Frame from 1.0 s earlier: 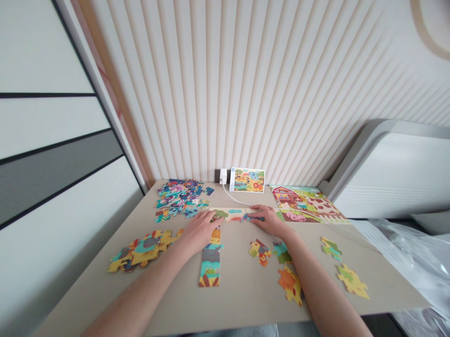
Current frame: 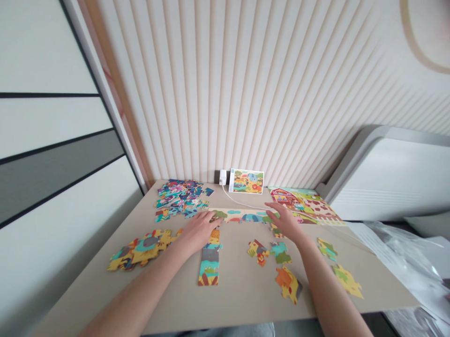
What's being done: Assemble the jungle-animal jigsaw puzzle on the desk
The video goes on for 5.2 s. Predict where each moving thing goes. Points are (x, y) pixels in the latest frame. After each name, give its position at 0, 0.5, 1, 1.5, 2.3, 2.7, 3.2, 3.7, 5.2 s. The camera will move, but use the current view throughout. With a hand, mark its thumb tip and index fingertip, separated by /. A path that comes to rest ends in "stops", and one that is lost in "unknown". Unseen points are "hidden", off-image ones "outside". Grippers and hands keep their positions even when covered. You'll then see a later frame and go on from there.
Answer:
left hand: (207, 226)/(225, 219) (209, 223)/(223, 218) (194, 282)/(208, 269) (195, 287)/(204, 267) (198, 287)/(208, 262) (197, 286)/(205, 261) (198, 285)/(206, 262) stops
right hand: (268, 213)/(263, 205) (293, 239)/(285, 233) (304, 263)/(297, 258) (302, 263)/(297, 258) (303, 263)/(296, 259) (303, 262)/(297, 259) (293, 266)/(287, 256) (292, 265)/(292, 259) (287, 258)/(289, 241)

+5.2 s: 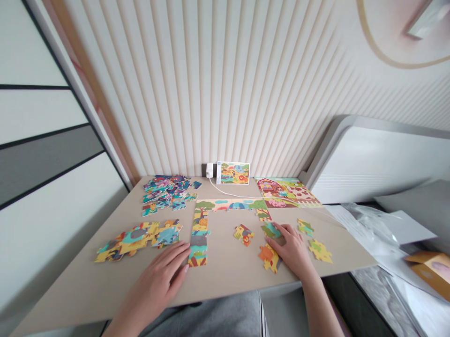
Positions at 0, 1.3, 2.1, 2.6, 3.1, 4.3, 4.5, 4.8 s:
teal and green puzzle piece: (271, 230) (272, 228) (272, 228) (273, 227) (287, 220) stops
yellow puzzle piece with green leaves: (320, 251) hidden (296, 243) (294, 242) (293, 242) (278, 239) (281, 237) (282, 236)
right hand: (270, 238)/(272, 223) (299, 232)/(303, 224) (294, 245)/(298, 233) (274, 231)/(276, 218) (289, 225)/(291, 215) (279, 245)/(279, 230) (283, 244)/(283, 229) (287, 243)/(285, 230)

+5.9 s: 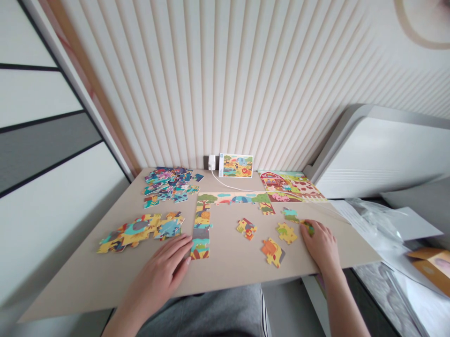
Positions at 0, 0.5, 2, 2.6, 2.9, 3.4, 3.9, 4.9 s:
orange and yellow lion puzzle piece: (273, 252) (273, 252) (256, 250) (253, 255) (252, 256) (250, 251) (248, 247) (247, 247)
right hand: (304, 225)/(305, 222) (305, 226)/(304, 223) (259, 252)/(255, 237) (253, 232)/(247, 232) (257, 245)/(252, 236) (253, 261)/(252, 241) (247, 258)/(248, 245) (254, 247)/(250, 237)

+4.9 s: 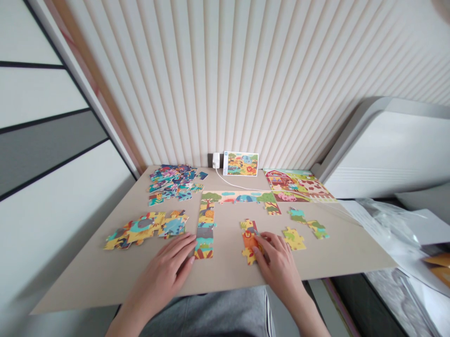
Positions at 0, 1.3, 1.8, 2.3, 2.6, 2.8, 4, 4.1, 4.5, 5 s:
orange and yellow lion puzzle piece: (252, 247) (265, 244) (285, 242) (285, 238) (285, 238) (285, 238) (283, 236) stops
yellow, red and orange puzzle piece: (249, 228) (259, 228) (277, 227) (276, 220) stops
right hand: (259, 248)/(255, 237) (263, 248)/(266, 227) (281, 242)/(286, 226) (282, 237)/(285, 225) (281, 237)/(284, 226) (281, 238)/(284, 228) (281, 235)/(280, 228) (281, 234)/(279, 228) (280, 232)/(277, 224) (275, 227)/(272, 217)

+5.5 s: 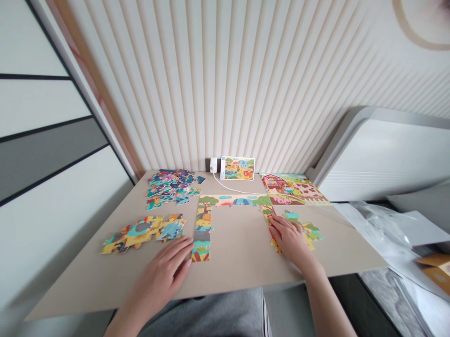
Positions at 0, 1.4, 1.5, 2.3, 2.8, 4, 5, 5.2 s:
yellow puzzle piece with green leaves: (309, 242) (309, 242) (302, 236) (302, 239) (305, 240) (239, 250) (245, 246) (245, 246)
right hand: (273, 226)/(268, 218) (289, 243)/(284, 242) (299, 242)/(295, 239) (300, 248)/(309, 237) (304, 247)/(318, 238) (242, 265)/(240, 241) (292, 221)/(295, 211) (292, 221)/(297, 213)

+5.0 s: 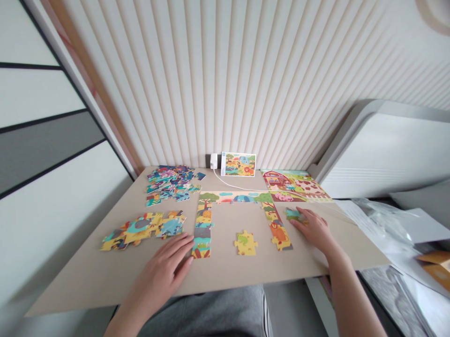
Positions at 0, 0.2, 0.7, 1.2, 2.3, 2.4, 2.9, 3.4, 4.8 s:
teal and green puzzle piece: (294, 214) (295, 216) (221, 245) stops
green, yellow and blue puzzle piece: (313, 228) (313, 228) (313, 228) (313, 228) (313, 228) (313, 228) (313, 228) (313, 228) (235, 247)
left hand: (191, 260)/(197, 241) (191, 259)/(197, 241) (191, 259)/(197, 242) (195, 265)/(208, 248) (199, 263)/(211, 249) (199, 263)/(211, 246) (198, 262)/(208, 247) stops
right hand: (293, 219)/(296, 209) (294, 218)/(299, 211) (223, 254)/(223, 231) (230, 256)/(227, 231) (250, 251)/(248, 230) (253, 252)/(251, 232) (257, 252)/(252, 237) (271, 246)/(266, 233) (249, 257)/(240, 238)

